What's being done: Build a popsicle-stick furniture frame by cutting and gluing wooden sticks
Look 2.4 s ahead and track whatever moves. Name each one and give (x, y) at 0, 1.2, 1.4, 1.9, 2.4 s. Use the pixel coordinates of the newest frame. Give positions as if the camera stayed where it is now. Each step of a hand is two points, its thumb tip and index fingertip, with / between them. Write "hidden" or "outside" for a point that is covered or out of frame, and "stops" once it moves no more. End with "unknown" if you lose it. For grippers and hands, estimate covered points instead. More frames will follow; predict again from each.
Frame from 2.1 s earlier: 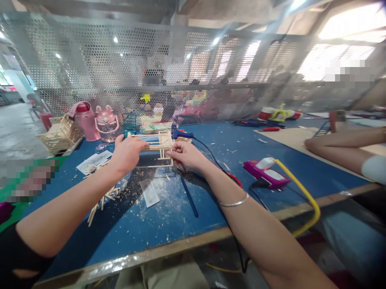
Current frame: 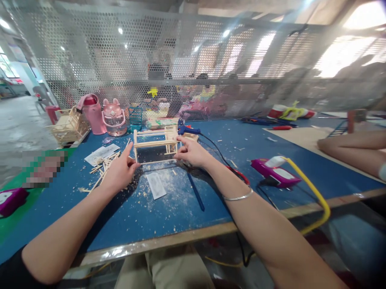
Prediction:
left hand: (138, 163)/(132, 142) (120, 172)/(118, 176) (123, 168)/(120, 171) (136, 150)/(137, 148) (137, 137)/(135, 148)
right hand: (175, 158)/(172, 139) (170, 153)/(169, 139) (171, 145)/(169, 138) (175, 139)/(175, 138) (175, 137)/(175, 141)

